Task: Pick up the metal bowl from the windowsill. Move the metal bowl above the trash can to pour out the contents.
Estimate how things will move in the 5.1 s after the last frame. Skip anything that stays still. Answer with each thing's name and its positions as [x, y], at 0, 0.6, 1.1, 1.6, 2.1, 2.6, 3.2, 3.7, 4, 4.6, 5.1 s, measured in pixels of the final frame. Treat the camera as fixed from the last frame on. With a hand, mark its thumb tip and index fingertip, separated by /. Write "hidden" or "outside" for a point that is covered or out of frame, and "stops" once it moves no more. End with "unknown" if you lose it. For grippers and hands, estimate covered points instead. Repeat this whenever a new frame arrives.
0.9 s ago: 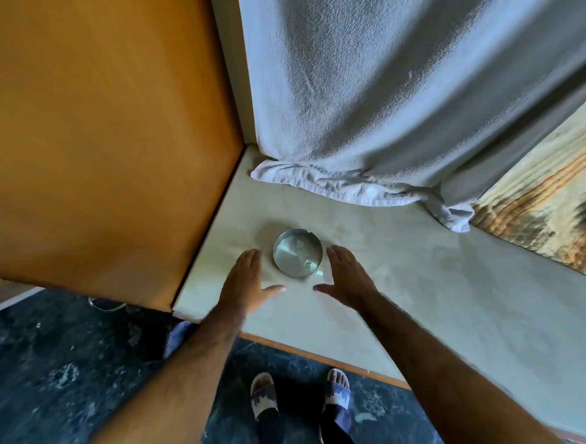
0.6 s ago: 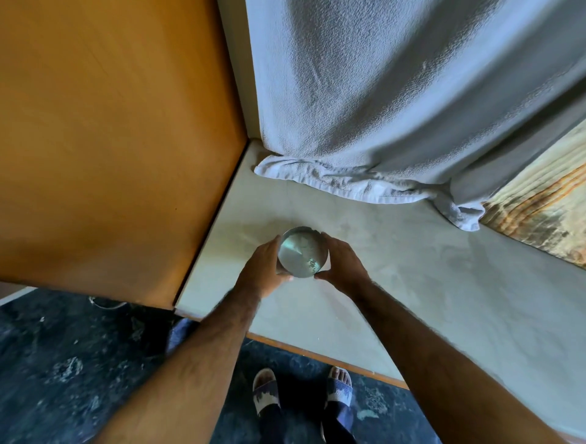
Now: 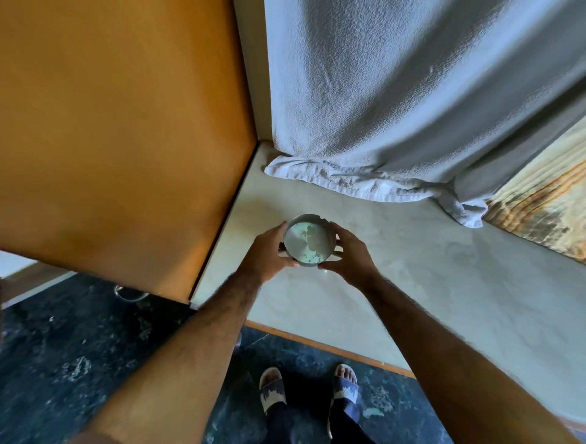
round metal bowl: [309, 241] [295, 271] [233, 334] [134, 379] [153, 354] [186, 337] [184, 340] [185, 344] [183, 342] [179, 354] [158, 354]
left hand: [301, 268]/[291, 223] [285, 306]/[273, 250] [224, 379]/[206, 317] [119, 419]/[102, 361] [134, 373]/[128, 348] [172, 337]/[172, 344] [173, 335]/[172, 348] [174, 340]/[172, 354] [170, 345]/[171, 353] [160, 367]/[161, 354] [132, 366]/[134, 359]
right hand: [319, 271]/[330, 226] [315, 301]/[319, 251] [263, 358]/[258, 306] [155, 397]/[153, 351] [173, 362]/[173, 338] [191, 327]/[207, 334] [194, 330]/[197, 336] [196, 335]/[202, 339] [194, 342]/[195, 344] [196, 348]/[195, 344] [170, 350]/[176, 340]

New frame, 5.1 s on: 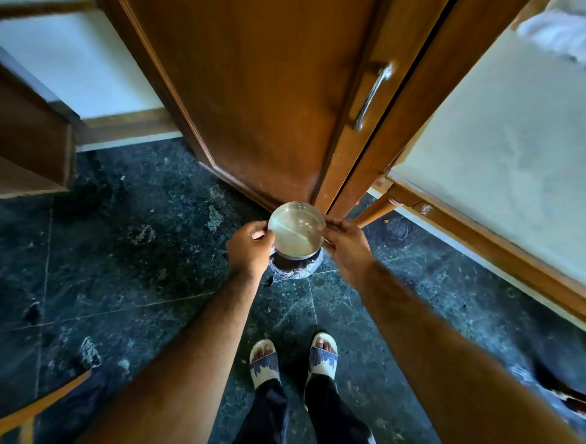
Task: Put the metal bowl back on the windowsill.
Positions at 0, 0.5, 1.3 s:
round metal bowl: [298, 231] [330, 225] outside
left hand: [270, 232]/[269, 226] [291, 218]/[289, 211] [574, 146]/[555, 138]
right hand: [317, 230]/[320, 222] [364, 225]/[364, 211] outside

